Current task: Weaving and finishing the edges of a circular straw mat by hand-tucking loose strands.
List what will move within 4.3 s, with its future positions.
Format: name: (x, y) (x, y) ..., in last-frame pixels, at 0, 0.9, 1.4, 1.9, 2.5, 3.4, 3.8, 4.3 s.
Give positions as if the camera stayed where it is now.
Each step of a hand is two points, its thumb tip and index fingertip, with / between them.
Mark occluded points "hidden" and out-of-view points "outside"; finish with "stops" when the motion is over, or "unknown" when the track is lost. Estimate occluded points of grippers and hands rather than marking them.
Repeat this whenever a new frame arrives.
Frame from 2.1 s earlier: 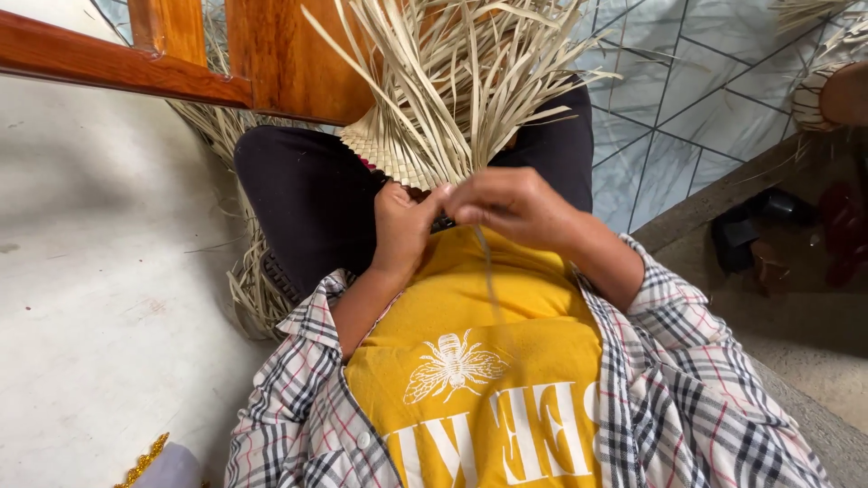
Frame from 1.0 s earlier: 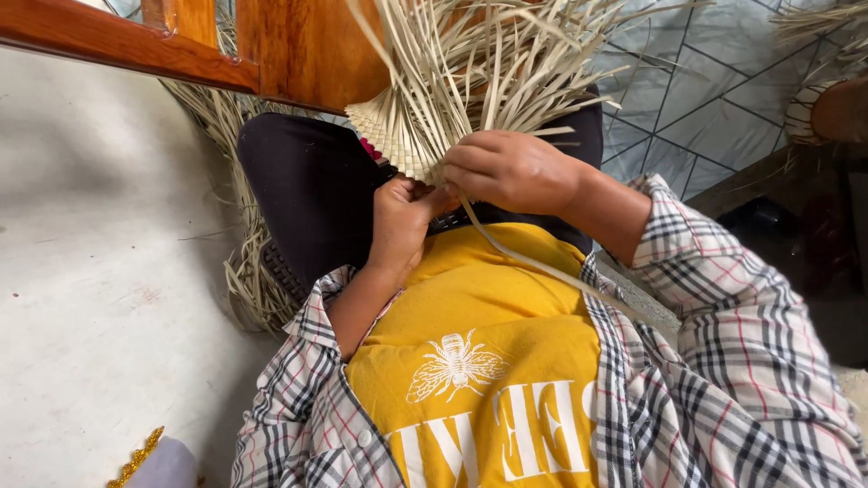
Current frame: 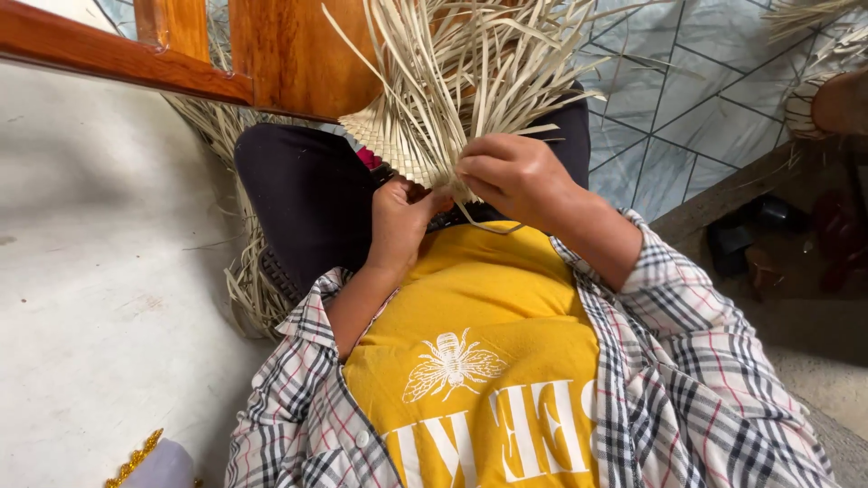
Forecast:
left hand: (456, 191)/(433, 209) (460, 185)/(436, 208) (440, 189)/(440, 182) (444, 193)/(437, 198) (448, 189)/(433, 206) (442, 185)/(416, 173) (446, 186)/(430, 188) (456, 189)/(440, 198)
right hand: (466, 168)/(465, 169) (448, 175)/(439, 164) (606, 70)/(574, 62) (626, 70)/(645, 39) (475, 171)/(472, 165) (461, 174)/(458, 179) (452, 175)/(455, 174) (451, 179)/(453, 175)

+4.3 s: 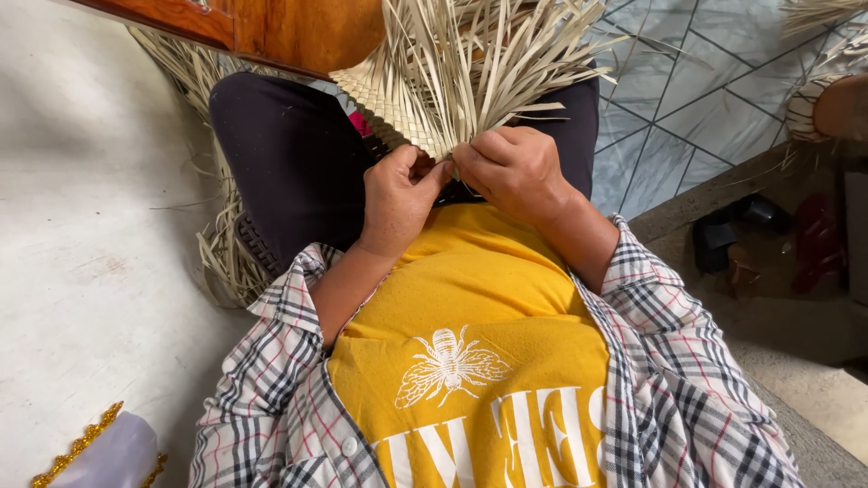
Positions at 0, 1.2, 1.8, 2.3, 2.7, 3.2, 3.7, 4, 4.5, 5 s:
partly woven straw mat with loose strands: (431, 84) (427, 89) (428, 92) (431, 90) (435, 89) (415, 108) (426, 95) (435, 93) stops
left hand: (455, 167)/(437, 175) (452, 175)/(443, 182) (456, 171)/(448, 175) (456, 172)/(447, 181) (447, 169)/(443, 178) (434, 159)/(429, 169) (429, 151)/(428, 170) (442, 148)/(441, 164) (440, 156)/(439, 167) (459, 167)/(430, 184)
right hand: (453, 157)/(456, 153) (454, 166)/(461, 167) (465, 164)/(466, 159) (462, 160)/(463, 159) (453, 143)/(453, 144) (420, 90)/(438, 98) (432, 29)/(457, 34) (464, 191)/(471, 158) (457, 177)/(465, 163) (473, 169)/(473, 151)

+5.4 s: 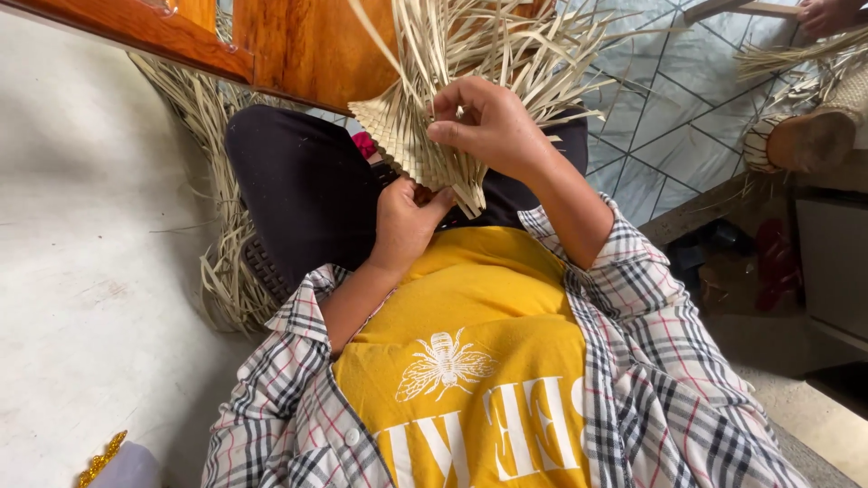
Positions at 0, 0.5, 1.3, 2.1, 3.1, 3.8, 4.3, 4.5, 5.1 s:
left hand: (452, 194)/(445, 192) (447, 190)/(445, 193) (427, 178)/(425, 177) (428, 179)/(428, 192) (437, 179)/(442, 197) (419, 184)/(420, 203) (436, 182)/(416, 226) (432, 179)/(410, 223) (424, 188)/(407, 227)
right hand: (432, 135)/(434, 116) (434, 127)/(440, 123) (401, 68)/(419, 69) (403, 50)/(419, 51) (392, 51)/(409, 53) (448, 101)/(449, 104) (434, 152)/(430, 151) (427, 146)/(430, 139) (446, 151)/(439, 150)

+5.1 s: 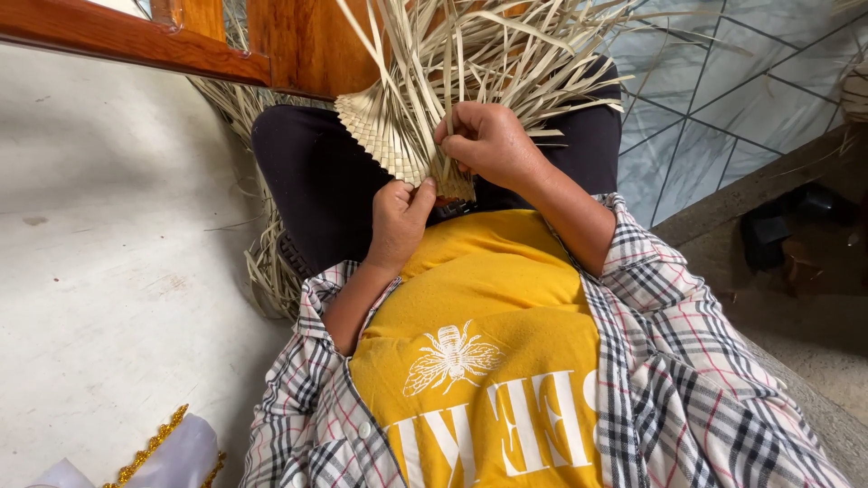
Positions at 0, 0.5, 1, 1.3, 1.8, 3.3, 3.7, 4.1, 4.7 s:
partly woven straw mat with loose strands: (423, 119) (424, 117) (428, 119) (428, 116) (428, 116) (440, 105) (430, 108) (430, 117) (428, 118)
left hand: (432, 181)/(417, 221) (437, 182)/(421, 225) (433, 169)/(423, 219) (426, 168)/(423, 214) (444, 171)/(440, 211) (442, 185)/(437, 180) (453, 186)/(428, 206) (441, 186)/(413, 220) (439, 182)/(429, 197)
right hand: (451, 141)/(444, 140) (441, 152)/(443, 150) (452, 164)/(453, 162) (467, 204)/(469, 194) (477, 180)/(479, 168) (633, 36)/outside (454, 174)/(454, 162) (457, 204)/(452, 195) (463, 222)/(455, 214)

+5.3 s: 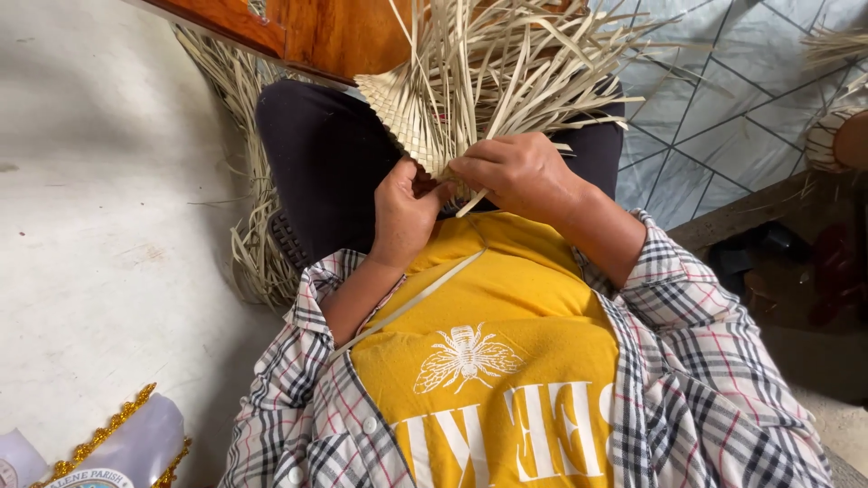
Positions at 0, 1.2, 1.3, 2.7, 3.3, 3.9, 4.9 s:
left hand: (459, 184)/(431, 186) (458, 175)/(424, 162) (456, 173)/(423, 155) (470, 183)/(451, 172) (456, 175)/(438, 168) (447, 164)/(432, 161) (461, 172)/(446, 161)
right hand: (460, 167)/(461, 167) (484, 157)/(465, 132) (489, 165)/(467, 148) (479, 168)/(483, 168) (473, 167)/(467, 158) (474, 148)/(458, 128) (478, 158)/(472, 157)

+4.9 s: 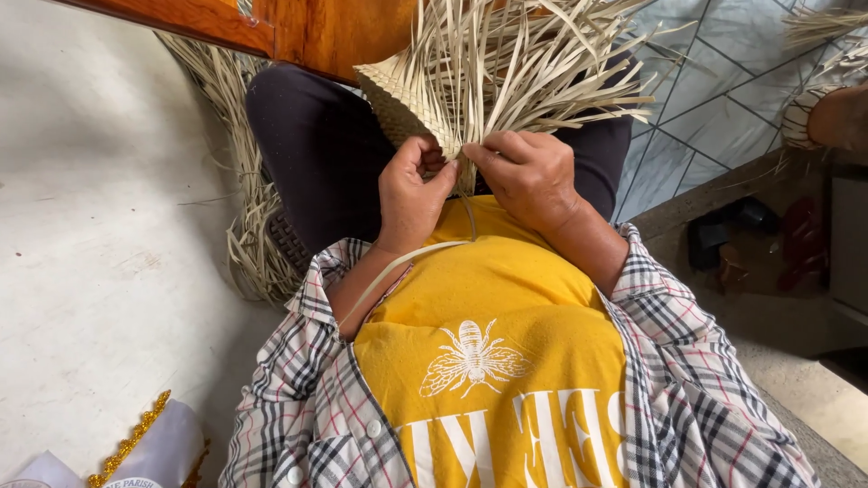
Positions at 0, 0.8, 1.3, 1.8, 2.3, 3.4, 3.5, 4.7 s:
left hand: (458, 164)/(442, 153) (468, 167)/(457, 157) (467, 167)/(456, 156) (462, 168)/(454, 160) (465, 172)/(456, 166) (459, 171)/(450, 162) (460, 172)/(451, 162) (467, 173)/(464, 167)
right hand: (478, 153)/(471, 151) (468, 154)/(476, 159) (476, 153)/(478, 153) (468, 156)/(472, 157) (471, 152)/(475, 154) (470, 161)/(473, 162) (472, 159)/(473, 160) (471, 171)/(475, 164)

